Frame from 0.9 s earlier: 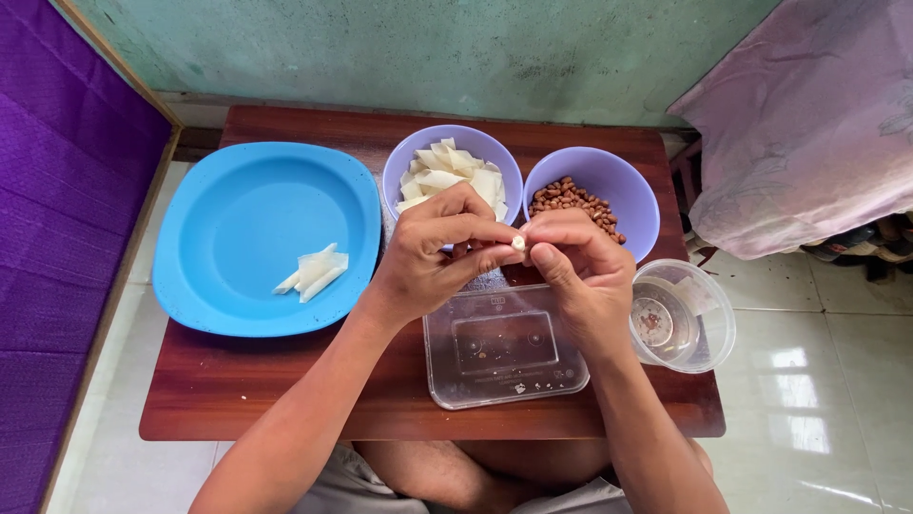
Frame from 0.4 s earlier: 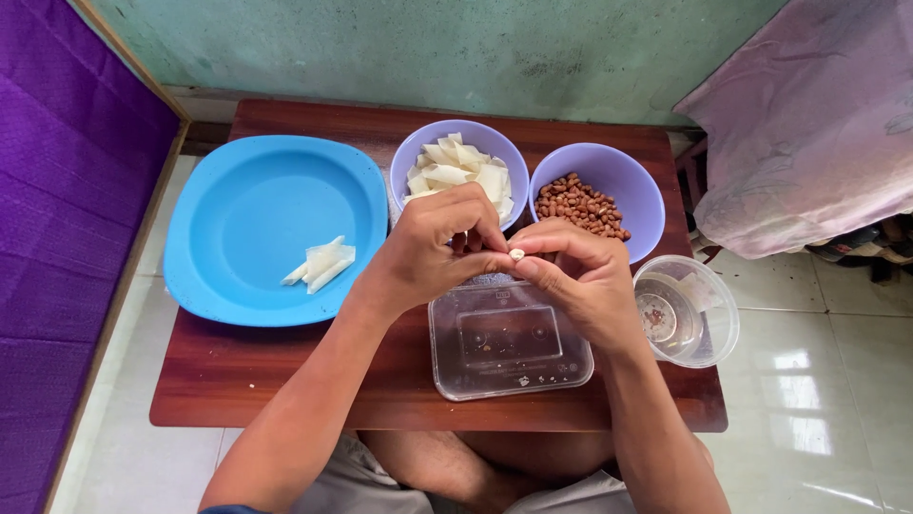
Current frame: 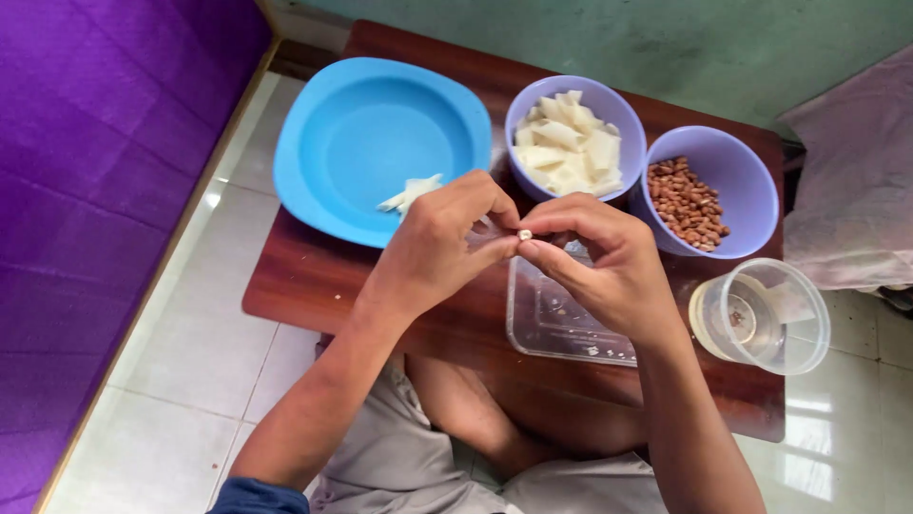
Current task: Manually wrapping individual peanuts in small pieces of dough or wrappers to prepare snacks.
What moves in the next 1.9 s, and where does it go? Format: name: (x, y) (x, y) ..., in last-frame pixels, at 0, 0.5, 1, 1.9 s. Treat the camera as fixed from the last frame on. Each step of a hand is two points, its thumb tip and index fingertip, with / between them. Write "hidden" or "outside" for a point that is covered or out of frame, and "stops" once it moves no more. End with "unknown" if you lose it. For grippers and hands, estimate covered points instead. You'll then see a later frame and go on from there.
small white rolled peanut wrapper: (525, 234) (422, 161) (430, 161) (402, 184)
left hand: (525, 246)/(506, 231) (390, 188)/(390, 181) (408, 195)/(411, 191) (419, 227)/(409, 221)
right hand: (520, 249)/(520, 232) (420, 171)/(429, 168) (429, 169)/(442, 168) (413, 173)/(416, 181)

